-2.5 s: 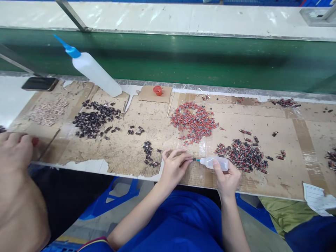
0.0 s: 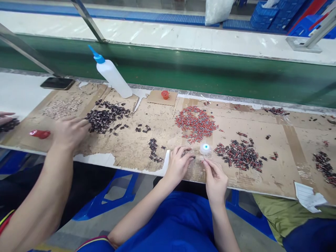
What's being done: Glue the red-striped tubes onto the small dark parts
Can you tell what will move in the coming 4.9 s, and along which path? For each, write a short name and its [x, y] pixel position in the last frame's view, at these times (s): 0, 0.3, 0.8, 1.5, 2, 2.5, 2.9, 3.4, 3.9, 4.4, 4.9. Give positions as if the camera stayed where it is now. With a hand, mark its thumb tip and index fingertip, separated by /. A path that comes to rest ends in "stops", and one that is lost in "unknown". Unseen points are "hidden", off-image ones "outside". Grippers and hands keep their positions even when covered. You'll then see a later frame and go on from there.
small glue bottle with blue tip: [205, 149] [205, 149] [205, 149] [205, 149] [205, 149] [205, 149] [214, 154] [221, 162] [213, 163] [212, 161] [210, 161]
small dark part: [194, 157] [196, 161] [195, 165] [193, 165] [209, 163] hidden hidden hidden hidden hidden hidden
small dark part: hidden hidden hidden hidden hidden hidden [168, 148] [190, 158] stops
red-striped tube: [203, 158] [198, 160] [197, 164] [195, 165] [212, 163] hidden hidden hidden hidden hidden hidden
left hand: [191, 157]/[195, 156] [193, 162]/[196, 162] [194, 165]/[198, 166] [193, 167]/[195, 166] [193, 163]/[196, 153] [162, 144]/[165, 145] [162, 146]/[169, 145] [186, 157]/[188, 158] [188, 158]/[191, 154] [188, 159]/[190, 158] [187, 158]/[190, 159]
right hand: [204, 163]/[201, 160] [199, 163]/[197, 163] [196, 165]/[197, 165] [197, 168]/[196, 167] [216, 164]/[215, 162] [200, 152]/[209, 143] [205, 157]/[211, 151] [219, 161]/[219, 158] [209, 159]/[209, 160] stops

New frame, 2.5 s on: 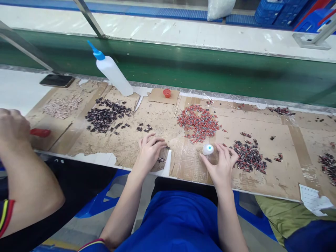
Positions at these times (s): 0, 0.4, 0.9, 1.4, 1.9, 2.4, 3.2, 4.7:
small glue bottle with blue tip: [208, 150] [217, 156] [225, 164] [216, 164] [215, 163] [214, 162] [208, 149] [206, 148]
small dark part: hidden [170, 148] [193, 159] [194, 160] [194, 159] [194, 160] [194, 162] [195, 163]
left hand: [164, 144]/[167, 145] [164, 146]/[171, 145] [189, 157]/[191, 159] [190, 159]/[194, 155] [190, 159]/[192, 159] [190, 159]/[193, 160] [191, 139]/[193, 141] [193, 163]/[198, 163]
right hand: [203, 153]/[212, 144] [208, 159]/[214, 152] [223, 163]/[223, 160] [213, 161]/[212, 161] [213, 159]/[211, 161] [212, 159]/[210, 160] [201, 152]/[212, 144] [201, 166]/[200, 163]

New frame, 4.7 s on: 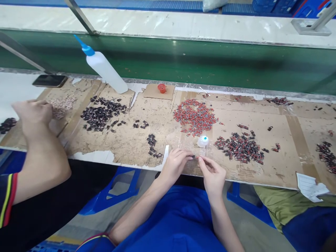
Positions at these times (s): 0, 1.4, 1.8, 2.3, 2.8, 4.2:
small glue bottle with blue tip: [203, 141] [203, 141] [203, 141] [203, 141] [218, 149] [209, 153]
small dark part: [193, 156] [194, 159] [200, 159] hidden hidden hidden
left hand: [191, 156]/[195, 156] [193, 161]/[197, 159] [196, 161]/[200, 156] [158, 154]/[162, 156] [190, 154]/[190, 155] [188, 154]/[190, 153]
right hand: [198, 158]/[198, 156] [197, 161]/[199, 156] [204, 160]/[203, 157] [199, 146]/[207, 136] [214, 151]/[218, 146] [207, 150]/[205, 152]

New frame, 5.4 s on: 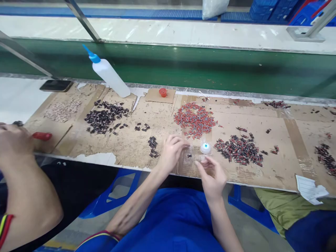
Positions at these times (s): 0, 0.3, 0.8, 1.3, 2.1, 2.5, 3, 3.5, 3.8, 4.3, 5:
small glue bottle with blue tip: [205, 148] [205, 148] [205, 148] [205, 148] [205, 148] [205, 148] [205, 148] [205, 146] [213, 151] [217, 152] [214, 157]
small dark part: [189, 155] [189, 155] [190, 156] [190, 157] [192, 162] [192, 163] [210, 160] hidden hidden hidden hidden
red-striped tube: [188, 146] [186, 144] [192, 160] [196, 159] [194, 162] [194, 163] [212, 160] hidden hidden hidden hidden
left hand: [185, 143]/[189, 144] [180, 146]/[186, 144] [188, 160]/[192, 158] [187, 156]/[191, 156] [191, 160]/[193, 161] [191, 164]/[193, 162] [188, 162]/[188, 155] [163, 154]/[173, 156] [186, 155]/[187, 156] [184, 153]/[188, 155] [190, 161]/[191, 157]
right hand: [198, 162]/[204, 156] [193, 162]/[193, 158] [192, 163]/[190, 161] [198, 160]/[195, 161] [195, 161]/[192, 163] [195, 163]/[192, 164] [214, 160]/[212, 161] [201, 150]/[207, 145] [207, 157]/[213, 153] [218, 151]/[216, 150] [214, 154]/[212, 157]

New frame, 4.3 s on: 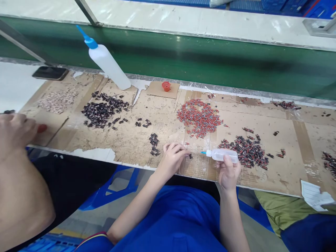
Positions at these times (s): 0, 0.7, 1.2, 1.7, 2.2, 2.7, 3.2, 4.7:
small glue bottle with blue tip: [222, 155] [220, 159] [216, 158] [217, 159] [221, 159] [209, 146] stops
small dark part: [191, 156] [194, 158] [195, 158] [195, 158] [195, 158] [193, 157] hidden [199, 164]
red-striped tube: [187, 143] [187, 143] [187, 143] [187, 143] [187, 143] [190, 144] [202, 166] [202, 164]
left hand: [187, 153]/[190, 154] [192, 161]/[194, 158] [192, 158]/[193, 157] [191, 157]/[193, 158] [192, 158]/[193, 158] [186, 143]/[191, 144] [196, 166]/[203, 171] [199, 165]/[201, 165]
right hand: [224, 154]/[221, 151] [219, 156]/[216, 159] [213, 156]/[212, 157] [216, 155]/[214, 157] [222, 155]/[219, 158] [201, 148]/[218, 150] [202, 166]/[199, 164] [203, 169]/[202, 165]

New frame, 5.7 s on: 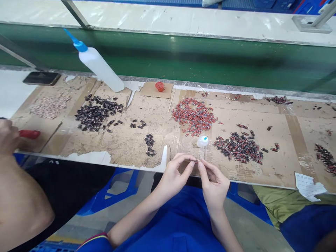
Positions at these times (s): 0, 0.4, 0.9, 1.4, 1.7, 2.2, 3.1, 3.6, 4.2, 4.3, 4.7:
small glue bottle with blue tip: [202, 141] [202, 141] [202, 141] [218, 145] [227, 152] [215, 154] [214, 151] [214, 151] [207, 138] [205, 138] [204, 139]
red-striped tube: hidden hidden hidden hidden hidden hidden hidden hidden hidden [188, 134] [193, 140]
left hand: [193, 162]/[196, 161] [191, 160]/[195, 159] [154, 142]/[162, 139] [166, 144]/[173, 145] [192, 152]/[194, 152] [189, 151]/[192, 150] [189, 151]/[192, 151] [189, 150]/[192, 152] [186, 133]/[190, 134] [187, 133]/[190, 135] [190, 142]/[195, 144]
right hand: [199, 165]/[197, 161] [196, 164]/[191, 158] [206, 150]/[218, 138] [209, 149]/[216, 145] [224, 151]/[224, 149] [211, 150]/[210, 153] [210, 149]/[208, 150] [211, 148]/[209, 150] [201, 142]/[213, 137] [199, 142]/[211, 135] [202, 154]/[207, 145]

